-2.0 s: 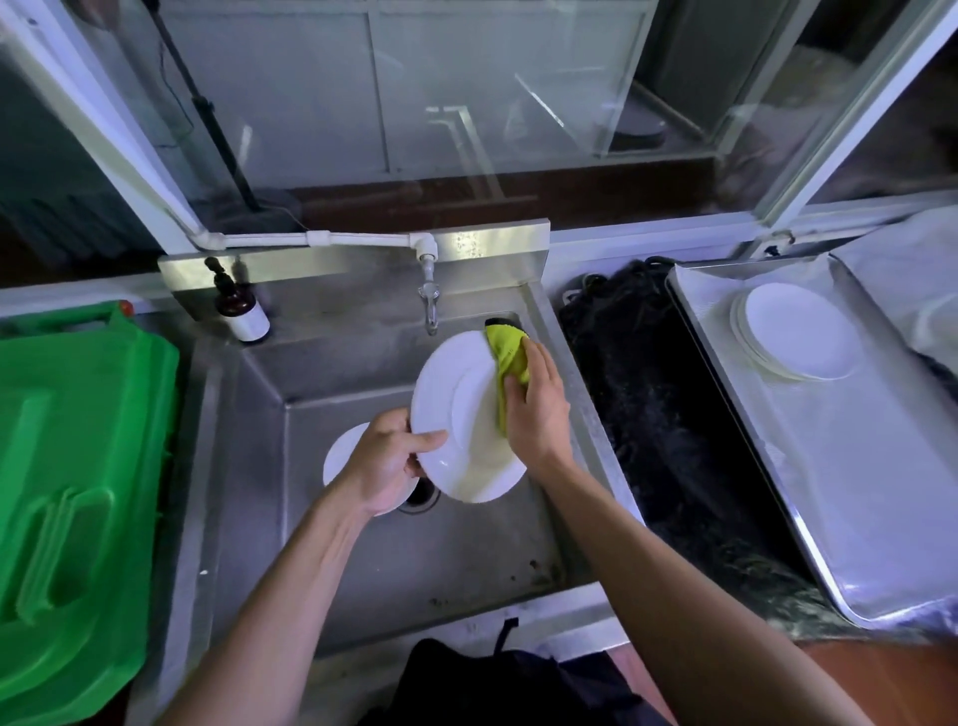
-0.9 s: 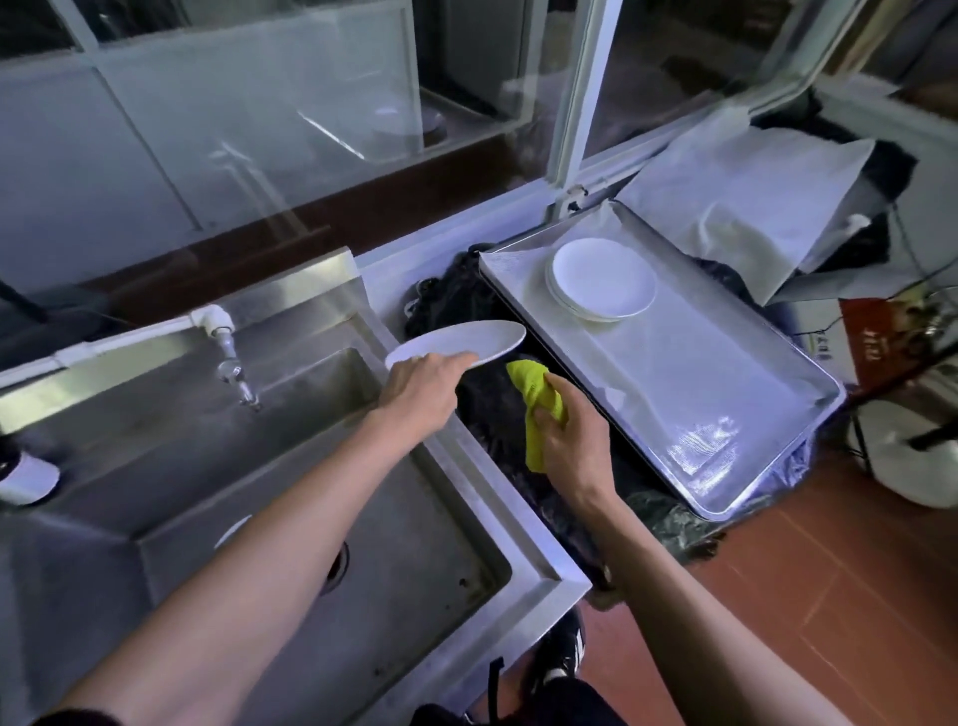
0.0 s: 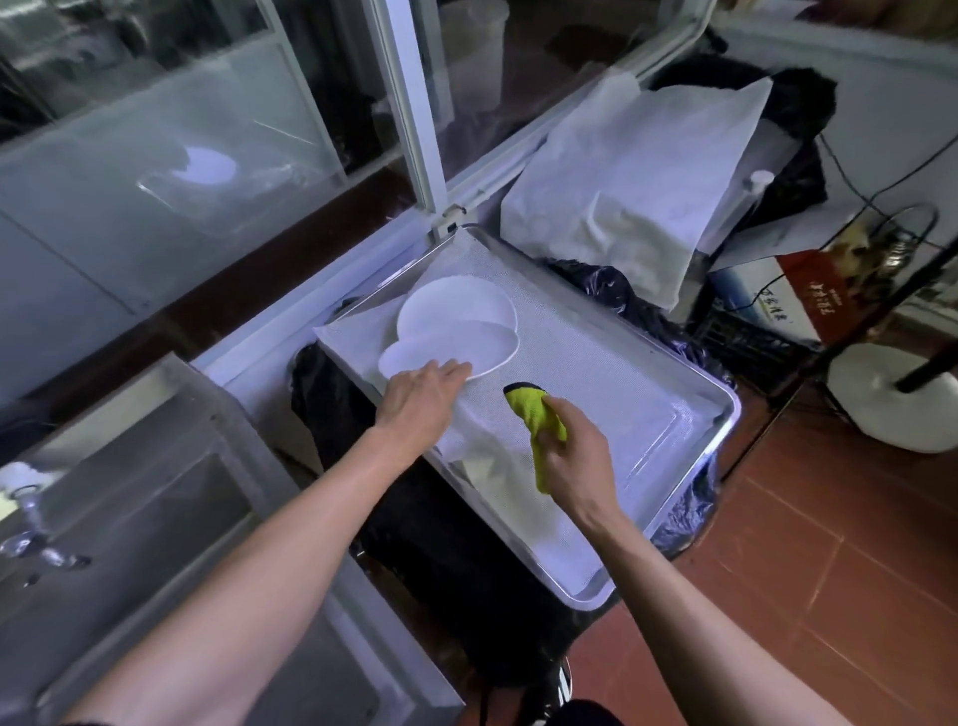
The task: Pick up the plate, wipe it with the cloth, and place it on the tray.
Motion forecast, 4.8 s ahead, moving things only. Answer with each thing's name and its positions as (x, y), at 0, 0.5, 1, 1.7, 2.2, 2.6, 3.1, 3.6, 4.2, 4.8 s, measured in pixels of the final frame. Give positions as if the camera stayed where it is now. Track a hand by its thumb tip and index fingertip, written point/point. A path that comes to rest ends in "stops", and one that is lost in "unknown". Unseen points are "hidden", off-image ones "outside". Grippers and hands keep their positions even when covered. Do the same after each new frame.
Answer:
white plate: (449, 352) (457, 344) (460, 329) (462, 320) stops
yellow-green cloth: (536, 421) (544, 401) (546, 395) (537, 394) (419, 426) (258, 549) (110, 699) (115, 707) (152, 674) (159, 680)
left hand: (431, 393)/(462, 359) (444, 398)/(473, 357) (451, 389)/(476, 342) (455, 394)/(470, 352) (375, 475)/(382, 445) (236, 625)/(243, 587) outside outside outside outside
right hand: (542, 428)/(535, 404) (553, 415)/(543, 386) (556, 410)/(547, 384) (549, 410)/(537, 385) (441, 437)/(402, 413) (283, 552)/(258, 527) (136, 693)/(101, 682) (127, 700)/(113, 690) (159, 671)/(144, 663) (175, 673)/(146, 671)

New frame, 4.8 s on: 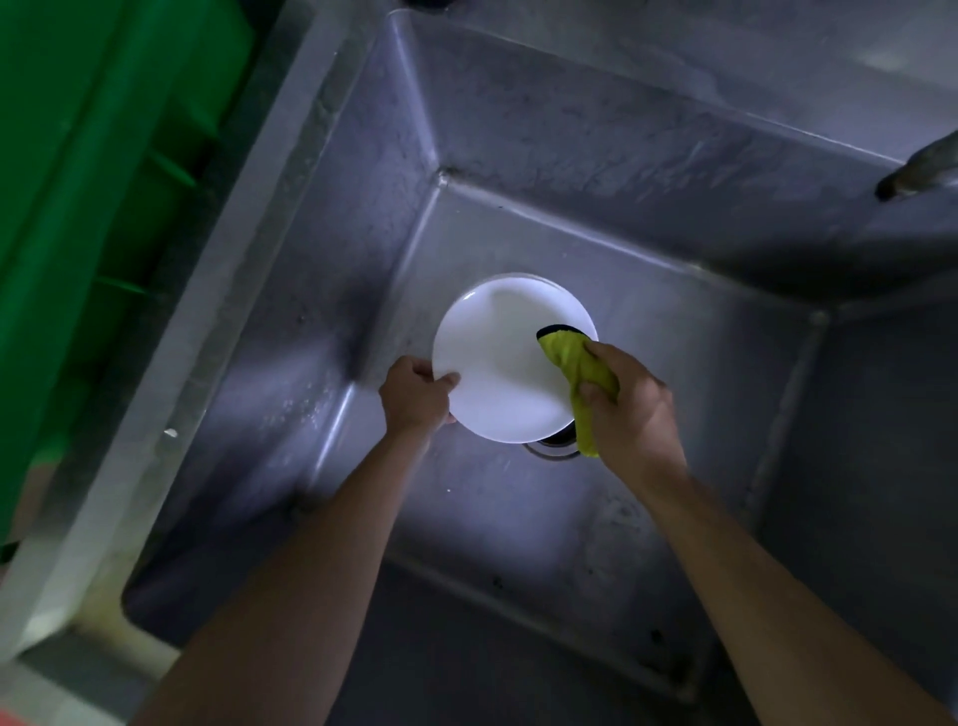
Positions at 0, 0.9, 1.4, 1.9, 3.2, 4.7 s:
white plate: (513, 359) (503, 398) (541, 466) (773, 619) outside outside
yellow-green cloth: (576, 371) (591, 460) (636, 575) (705, 576) outside outside
left hand: (456, 378)/(438, 377) (472, 445)/(462, 395) (481, 521)/(495, 452) (585, 716)/(687, 603) outside outside
right hand: (593, 390)/(580, 345) (619, 482)/(576, 420) (682, 632)/(636, 526) (720, 701)/(720, 549) outside outside

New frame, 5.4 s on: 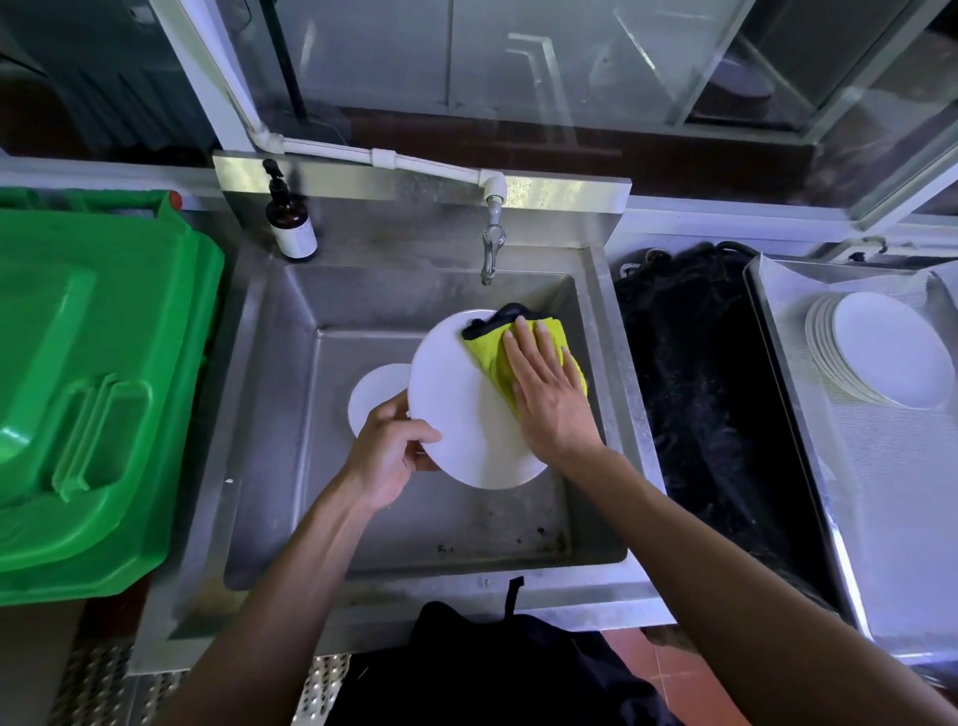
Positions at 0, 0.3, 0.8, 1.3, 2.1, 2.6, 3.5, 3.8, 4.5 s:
white plate: (485, 398) (502, 407) (473, 396) (460, 366) (466, 361) (468, 387) (487, 377) (491, 363) (456, 350)
yellow-green cloth: (516, 347) (450, 354) (499, 338) (450, 387) (526, 377) (540, 368) (552, 352) (554, 353) (521, 381)
left hand: (439, 438)/(452, 406) (446, 443)/(464, 413) (431, 442)/(444, 404) (437, 404)/(436, 375) (426, 422)/(434, 388) (408, 420)/(427, 394) (427, 393)/(461, 367) (415, 383)/(443, 401) (424, 353)/(431, 344)
right hand: (521, 379)/(513, 330) (471, 395)/(448, 342) (499, 360)/(509, 315) (452, 420)/(460, 372) (515, 392)/(561, 355) (530, 381)/(560, 336) (556, 370)/(565, 328) (568, 373)/(573, 331) (531, 402)/(535, 352)

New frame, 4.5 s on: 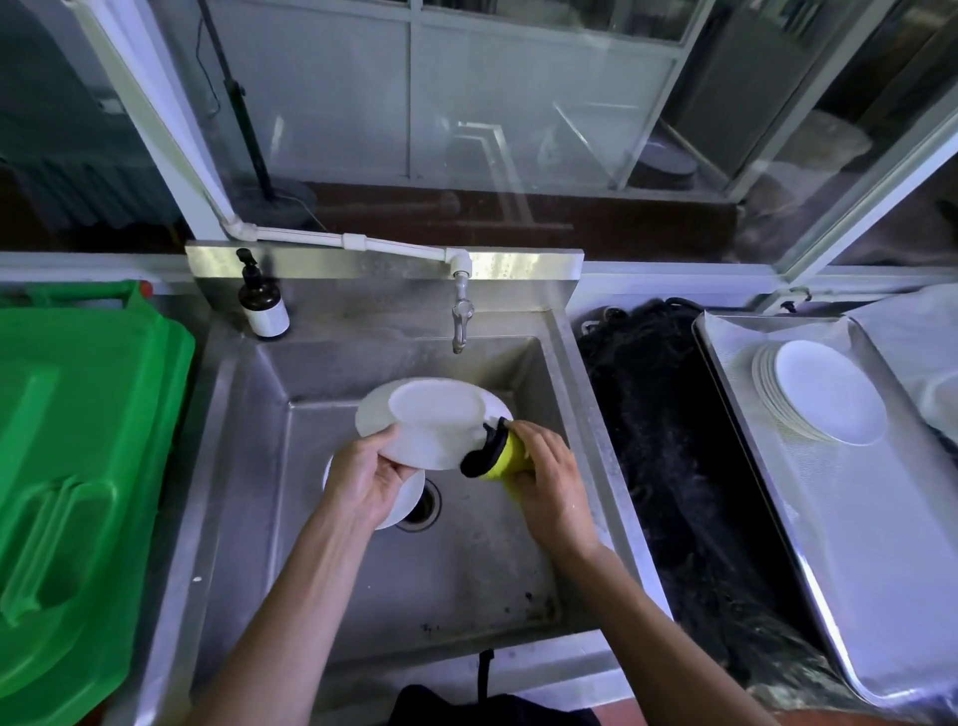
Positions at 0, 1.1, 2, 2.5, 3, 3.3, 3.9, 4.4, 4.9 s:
white plate: (434, 424) (439, 405) (447, 430) (470, 461) (477, 460) (476, 463) (468, 451) (473, 437) (479, 429)
yellow-green cloth: (498, 451) (452, 423) (497, 395) (465, 374) (428, 413) (435, 392) (492, 401) (476, 426) (518, 432)
left hand: (402, 430)/(409, 420) (425, 434)/(426, 408) (425, 471)/(436, 437) (448, 494)/(458, 465) (455, 491)/(462, 466) (452, 486)/(457, 465) (456, 484)/(460, 462) (456, 458)/(466, 433) (458, 461)/(465, 435)
right hand: (510, 471)/(510, 422) (449, 463)/(463, 417) (509, 409)/(517, 376) (486, 396)/(484, 358) (445, 441)/(429, 402) (459, 415)/(448, 376) (501, 422)/(514, 387) (476, 458)/(486, 416) (522, 459)/(543, 425)

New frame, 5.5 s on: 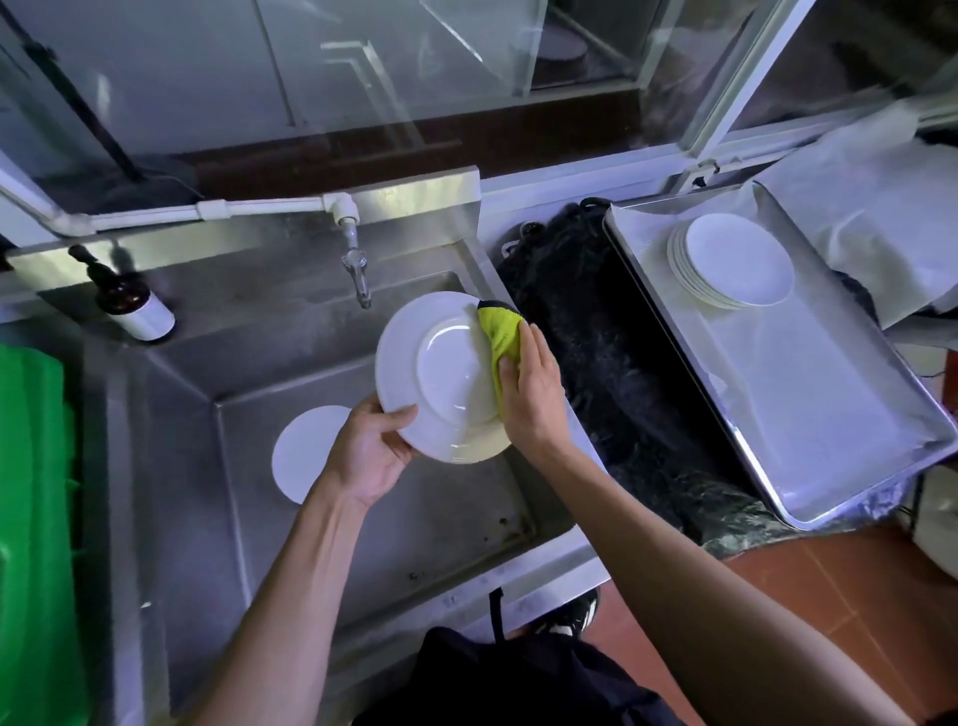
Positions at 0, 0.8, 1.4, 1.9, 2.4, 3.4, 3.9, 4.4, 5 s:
white plate: (451, 377) (573, 360) (796, 327) (816, 373) (792, 386) stops
yellow-green cloth: (500, 338) (596, 295) (886, 297) (934, 370) (914, 407) (868, 392) (711, 352) (460, 392) (341, 445)
left hand: (418, 411)/(428, 386) (582, 368)/(586, 348) (795, 333)/(797, 345) (816, 397)/(854, 394) (764, 423)/(810, 411) (764, 425)/(770, 426) (638, 402)/(641, 400) (381, 466)/(386, 463) (286, 496)/(293, 491)
right hand: (509, 355)/(521, 322) (614, 315)/(622, 274) (901, 331)/(907, 297) (949, 398)/(951, 371) (924, 435)/(931, 405) (882, 420)/(882, 387) (729, 370)/(723, 336) (484, 405)/(466, 374) (362, 442)/(341, 423)

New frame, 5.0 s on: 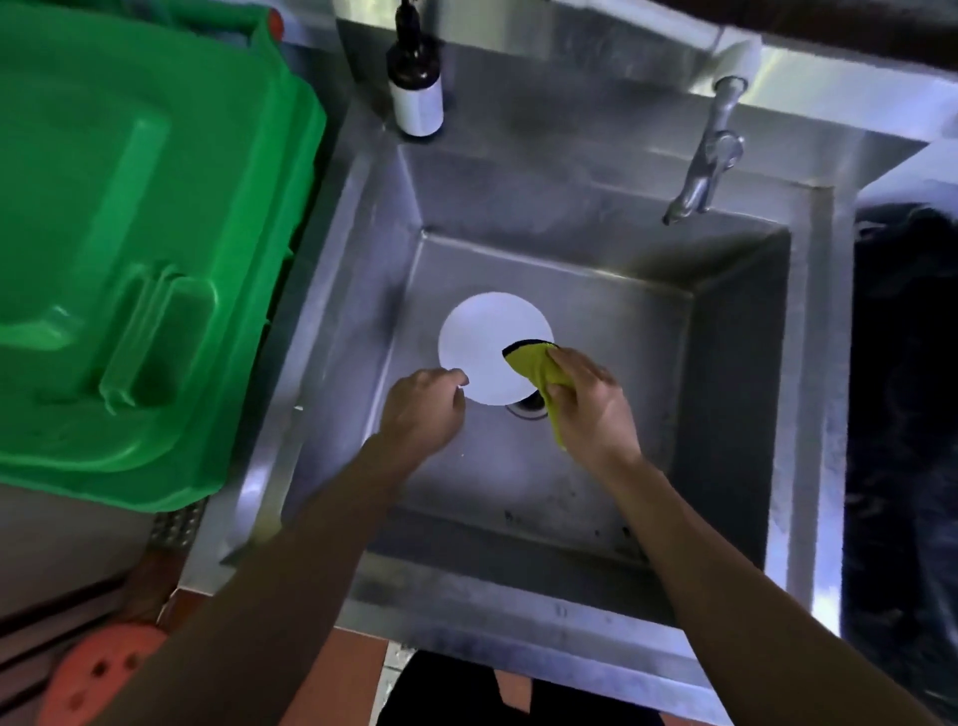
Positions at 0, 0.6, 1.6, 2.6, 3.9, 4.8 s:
white plate: (495, 347) (495, 347) (493, 353) (491, 373) (875, 446) (873, 447)
yellow-green cloth: (537, 373) (515, 350) (522, 369) (546, 392) (800, 365) (841, 426)
left hand: (455, 386)/(460, 382) (447, 365)/(434, 355) (457, 377)/(447, 379) (469, 397)/(467, 369) (795, 504)/(798, 447) (811, 537)/(817, 469)
right hand: (562, 385)/(551, 349) (533, 362)/(520, 337) (541, 384)/(529, 360) (568, 409)/(553, 372) (816, 430)/(808, 344) (832, 470)/(859, 396)

